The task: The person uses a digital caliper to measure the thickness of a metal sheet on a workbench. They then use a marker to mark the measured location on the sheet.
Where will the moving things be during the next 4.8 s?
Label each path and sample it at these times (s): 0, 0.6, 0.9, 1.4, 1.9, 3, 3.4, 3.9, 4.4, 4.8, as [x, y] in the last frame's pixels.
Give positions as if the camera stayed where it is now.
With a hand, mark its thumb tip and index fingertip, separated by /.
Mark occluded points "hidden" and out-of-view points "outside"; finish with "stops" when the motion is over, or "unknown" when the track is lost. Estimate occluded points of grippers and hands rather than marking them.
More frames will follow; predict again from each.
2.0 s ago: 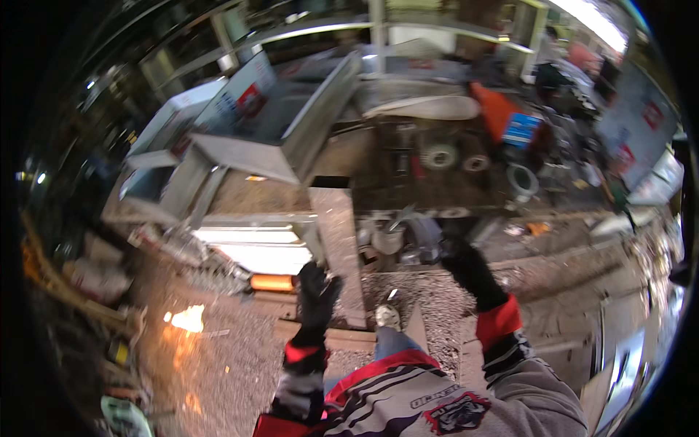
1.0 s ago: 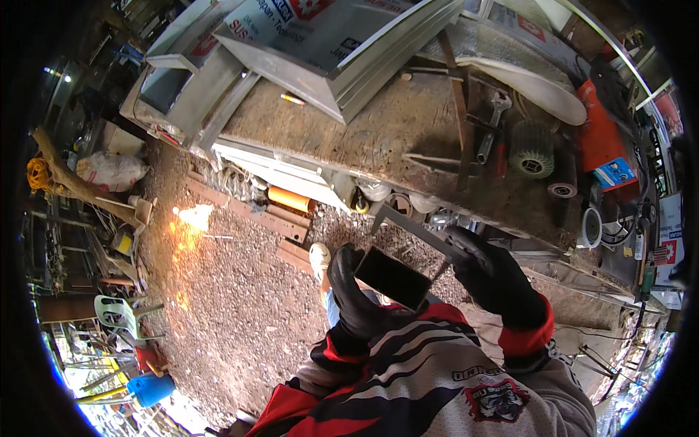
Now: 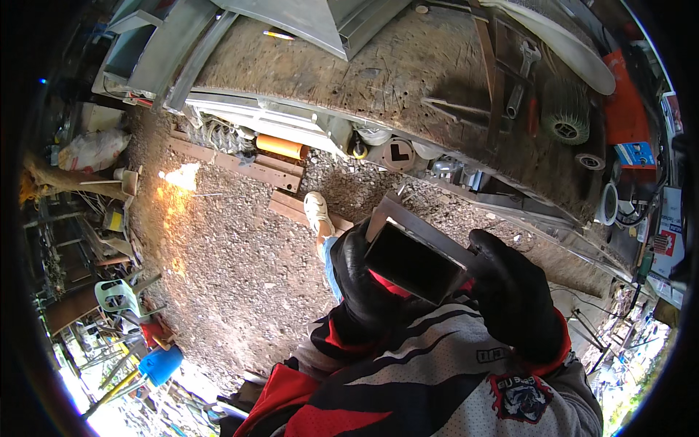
steel vernier caliper: [439, 240] [437, 237] [435, 240] [433, 245] [432, 251] [442, 271] [445, 202] [662, 97] [665, 137] [669, 173]
rectangular steel tube: [412, 265] [397, 249] [393, 249] [389, 244] [403, 242] [412, 253] [399, 200] [368, 131] [361, 105] [371, 155]
left hand: [448, 290]/[375, 228] [450, 284]/[340, 225] [440, 291]/[339, 218] [430, 285]/[330, 221] [423, 287]/[329, 233] [423, 303]/[341, 243] [445, 247]/[347, 186] [432, 154]/[350, 104] [424, 131]/[339, 73] [361, 116]/[337, 77]
right hand: [479, 286]/[478, 238] [472, 276]/[481, 217] [484, 252]/[481, 231] [475, 252]/[471, 257] [478, 268]/[470, 261] [467, 270]/[471, 281] [460, 247]/[465, 189] [644, 159]/[658, 133] unknown

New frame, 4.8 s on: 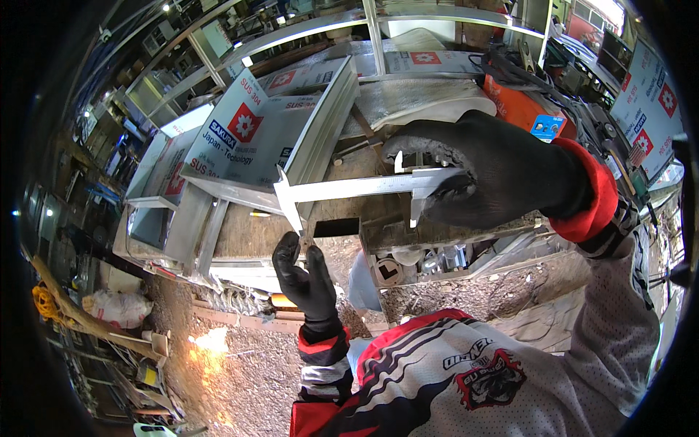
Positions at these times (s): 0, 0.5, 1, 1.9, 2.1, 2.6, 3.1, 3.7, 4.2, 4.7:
steel vernier caliper: [382, 185] [348, 275] outside outside outside outside hidden hidden hidden hidden
left hand: [308, 250]/[290, 236] [257, 300]/[273, 289] [216, 431]/[224, 427] outside outside outside unknown
right hand: [434, 214]/[391, 146] [417, 293]/[351, 229] outside outside outside unknown

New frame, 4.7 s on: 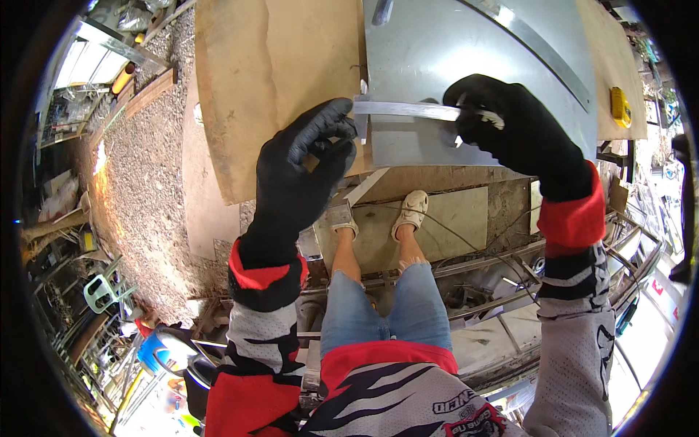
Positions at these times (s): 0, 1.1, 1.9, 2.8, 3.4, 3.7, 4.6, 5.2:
steel vernier caliper: [426, 111] [431, 112] [420, 104] [419, 106] [420, 152] [420, 185] [419, 104] [423, 161]
left hand: [339, 145]/[337, 103] [337, 156]/[332, 104] [330, 148]/[333, 96] [342, 120]/[346, 97] [340, 166]/[347, 145] [352, 191]/[360, 179] [350, 119]/[350, 101] [354, 165]/[357, 162]
right hand: [461, 126]/[455, 105] [464, 126]/[434, 90] [471, 129]/[443, 90] [478, 126]/[450, 94] [482, 167]/[457, 137] [479, 186]/[454, 157] [479, 126]/[456, 91] [480, 170]/[462, 146]

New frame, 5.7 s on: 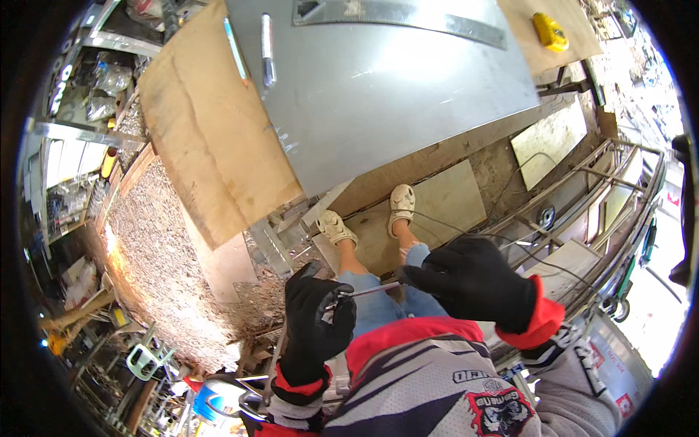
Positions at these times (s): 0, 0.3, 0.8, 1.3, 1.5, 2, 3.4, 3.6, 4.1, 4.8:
steel vernier caliper: [382, 287] [445, 299] [481, 203] [501, 224] [506, 203] [503, 237] [452, 241] [446, 237] [446, 236] [420, 187]
left hand: [343, 295]/[347, 292] [404, 317]/[402, 303] [370, 242]/[365, 231] [343, 291]/[339, 293] [354, 258]/[348, 255] [359, 307]/[351, 306] [388, 275]/[379, 278] [392, 254]/[379, 252] [415, 238]/[420, 244] [349, 213]/[356, 210]
right hand: [435, 284]/[410, 271] [476, 305]/[453, 278] [491, 227]/[488, 211] [503, 239]/[503, 230] [508, 222]/[508, 208] [503, 249]/[504, 238] [468, 253]/[462, 231] [462, 251]/[456, 230] [460, 243]/[452, 221] [462, 177]/[463, 159]

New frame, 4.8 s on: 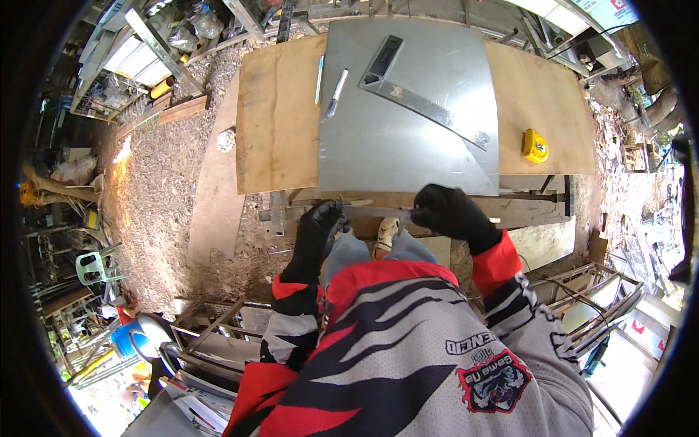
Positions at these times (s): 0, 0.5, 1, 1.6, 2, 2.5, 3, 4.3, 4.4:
steel vernier caliper: [388, 212] [360, 163] stops
left hand: [340, 209]/[344, 211] [308, 169]/[310, 164] [314, 166]/[311, 158] [306, 165]/[304, 158] [306, 166]/[304, 157] [307, 167]/[304, 157] [307, 167]/[304, 157] stops
right hand: [415, 215]/[422, 206] [394, 164]/[387, 154] [398, 162]/[394, 148] [397, 165]/[392, 152] [398, 165]/[392, 152] [403, 169]/[396, 154] stops

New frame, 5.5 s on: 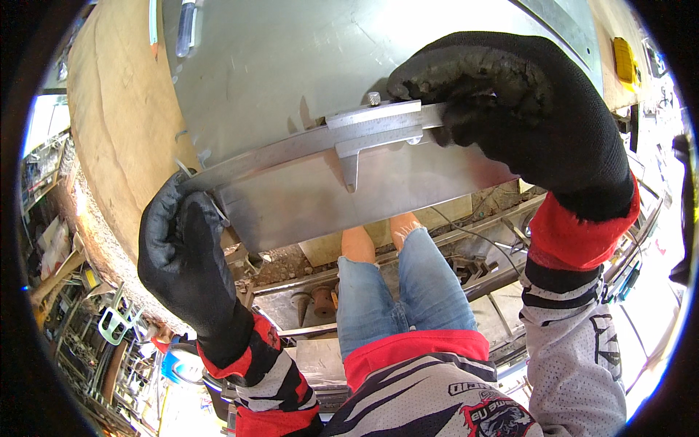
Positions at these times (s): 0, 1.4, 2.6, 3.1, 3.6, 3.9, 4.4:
right hand: [466, 128]/[423, 82] [481, 113]/[438, 74] [468, 111]/[435, 80] [470, 109]/[433, 78] [474, 107]/[441, 75] [470, 110]/[437, 78] [469, 107]/[439, 70]

